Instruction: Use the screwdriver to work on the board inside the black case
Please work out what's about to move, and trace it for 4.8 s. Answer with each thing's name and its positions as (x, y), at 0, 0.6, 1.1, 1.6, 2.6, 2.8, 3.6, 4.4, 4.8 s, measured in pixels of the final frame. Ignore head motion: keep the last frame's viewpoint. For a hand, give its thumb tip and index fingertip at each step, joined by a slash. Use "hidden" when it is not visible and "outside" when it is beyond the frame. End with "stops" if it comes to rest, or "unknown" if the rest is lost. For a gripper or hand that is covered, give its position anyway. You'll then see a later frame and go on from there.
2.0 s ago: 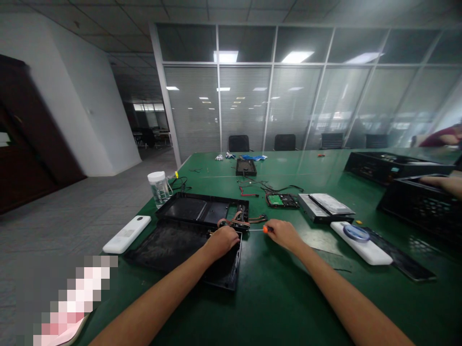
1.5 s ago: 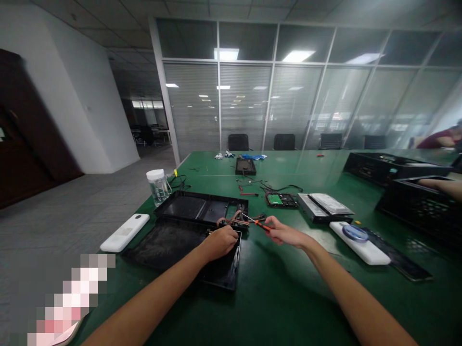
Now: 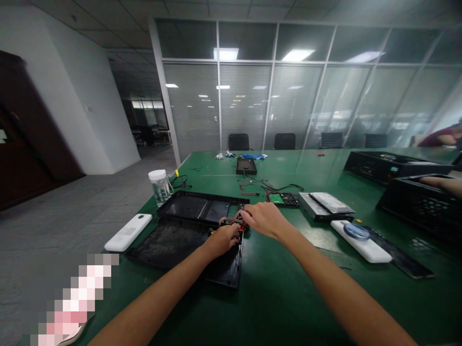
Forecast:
orange and black screwdriver: (245, 223) (247, 224) (243, 224) (244, 223) (250, 222) (274, 187) (243, 317) (269, 238) (277, 216)
black case panel with ribbon cables: (204, 209) (204, 209) (204, 209) (204, 209) (204, 209) (204, 209) (205, 210) (198, 242) (195, 251)
black case panel with small board: (188, 251) (188, 251) (188, 251) (188, 251) (188, 251) (188, 251) (202, 266) (211, 228) (215, 212)
left hand: (236, 242)/(240, 234) (236, 242)/(241, 233) (237, 242)/(240, 234) (237, 242)/(240, 235) (236, 242)/(241, 236) (234, 249)/(240, 246) (213, 229)/(216, 224) (200, 277)/(203, 274) (194, 290)/(195, 288)
right hand: (242, 214)/(249, 217) (244, 208)/(252, 210) (238, 213)/(247, 213) (242, 210)/(248, 212) (253, 212)/(256, 219) (290, 194)/(280, 193) (256, 318)/(252, 309) unknown

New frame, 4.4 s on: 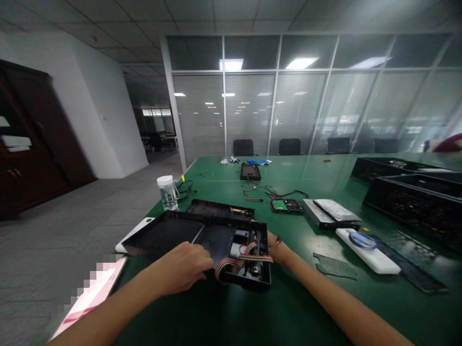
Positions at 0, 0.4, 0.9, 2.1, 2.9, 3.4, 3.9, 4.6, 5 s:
orange and black screwdriver: (271, 243) (279, 222) (274, 224) (271, 226) (267, 235) (265, 236) (261, 235) (251, 226) (251, 227)
black case panel with ribbon cables: (202, 244) (200, 253) (199, 251) stops
black case panel with small board: (214, 231) (218, 216) stops
left hand: (203, 277)/(206, 275) (197, 291)/(199, 289) (225, 236)/(226, 240) (242, 244)/(244, 247) stops

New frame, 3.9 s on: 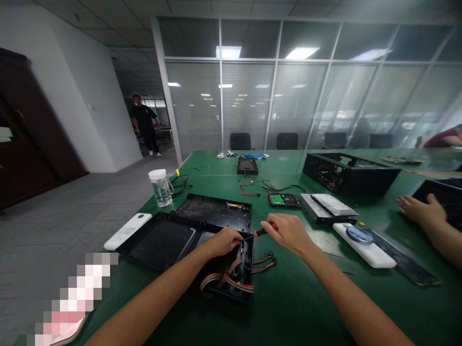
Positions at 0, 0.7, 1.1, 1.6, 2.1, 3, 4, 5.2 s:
orange and black screwdriver: (259, 233) (248, 223) (248, 224) (247, 225) (250, 224) (250, 324) (265, 229) (271, 231)
black case panel with ribbon cables: (192, 248) (192, 248) (192, 248) (192, 248) (192, 248) (189, 252) (203, 210) (205, 208)
black case panel with small board: (214, 212) (214, 212) (214, 212) (214, 212) (214, 212) (213, 214) (194, 249) (186, 249)
left hand: (241, 243)/(244, 245) (239, 243)/(244, 245) (239, 243)/(244, 245) (240, 243)/(244, 245) (239, 243)/(243, 246) (222, 224)/(222, 222) (198, 282)/(199, 284) (235, 241)/(235, 243)
right hand: (265, 224)/(268, 227) (245, 209)/(255, 213) (249, 210)/(253, 214) (247, 212)/(252, 215) (248, 212)/(256, 218) (261, 322)/(243, 294) (244, 238)/(235, 234) (270, 236)/(265, 228)

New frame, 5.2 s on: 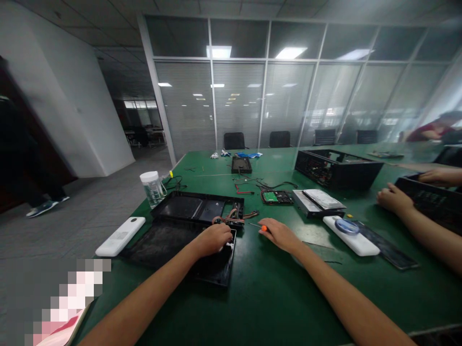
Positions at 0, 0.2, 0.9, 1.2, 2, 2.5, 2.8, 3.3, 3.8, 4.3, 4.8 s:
orange and black screwdriver: (263, 228) (265, 226) (265, 225) (267, 216) (253, 230) (243, 227) (237, 222) (234, 222) (234, 223) (236, 224) (254, 192)
left hand: (228, 239)/(229, 242) (227, 236)/(229, 238) (231, 239)/(233, 242) (230, 241)/(231, 246) (228, 241)/(234, 230) (228, 241)/(234, 228) (228, 241)/(232, 230) (228, 241)/(231, 231) (227, 241)/(232, 228) (228, 241)/(234, 229) (228, 250)/(230, 251)
right hand: (263, 233)/(258, 225) (263, 231)/(259, 225) (263, 229)/(259, 225) (269, 225)/(268, 218) (261, 225)/(260, 230) (244, 217)/(252, 222) (233, 207)/(242, 212) (231, 209)/(239, 211) (233, 210)/(239, 211) (234, 209)/(241, 211) (268, 183)/(264, 189)

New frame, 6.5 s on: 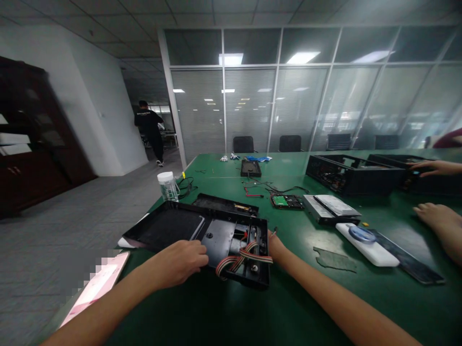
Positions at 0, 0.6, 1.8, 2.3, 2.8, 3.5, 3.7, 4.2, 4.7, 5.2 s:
orange and black screwdriver: (274, 234) (269, 221) (269, 223) (269, 216) (265, 231) (266, 232) (264, 230) (250, 225) stops
left hand: (198, 269)/(199, 271) (214, 253)/(217, 244) (244, 238)/(246, 240) (242, 240)/(246, 242) stops
right hand: (253, 238)/(245, 231) (268, 227)/(268, 227) (264, 228)/(262, 228) (272, 226)/(272, 221) (274, 226)/(273, 229) (275, 227)/(273, 229) (270, 224)/(270, 228) (245, 207)/(255, 211) (245, 210)/(256, 214) (245, 212)/(256, 215)

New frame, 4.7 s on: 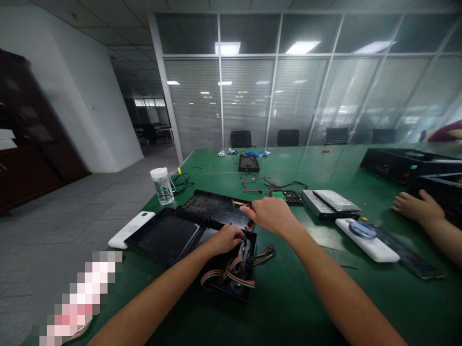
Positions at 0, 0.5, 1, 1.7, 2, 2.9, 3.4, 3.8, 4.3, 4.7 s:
orange and black screwdriver: (250, 225) (250, 225) (257, 217) (247, 319) (263, 333) (269, 244) (271, 218) (267, 219) stops
black case panel with ribbon cables: (197, 244) (197, 244) (197, 244) (193, 248) (204, 263) (207, 222) (208, 205) stops
black case panel with small board: (219, 209) (219, 209) (219, 209) (218, 209) (218, 211) (202, 234) (195, 254) stops
left hand: (242, 242)/(245, 243) (242, 242)/(245, 244) (240, 239)/(244, 239) (226, 223)/(227, 219) (224, 226)/(230, 225) (207, 269)/(205, 271) (199, 290)/(200, 287) (239, 247)/(241, 247) (240, 247)/(240, 250) (244, 246)/(241, 247)
right hand: (244, 209)/(256, 212) (243, 211)/(255, 213) (263, 205)/(262, 213) (252, 323)/(242, 300) (270, 331)/(268, 327) unknown

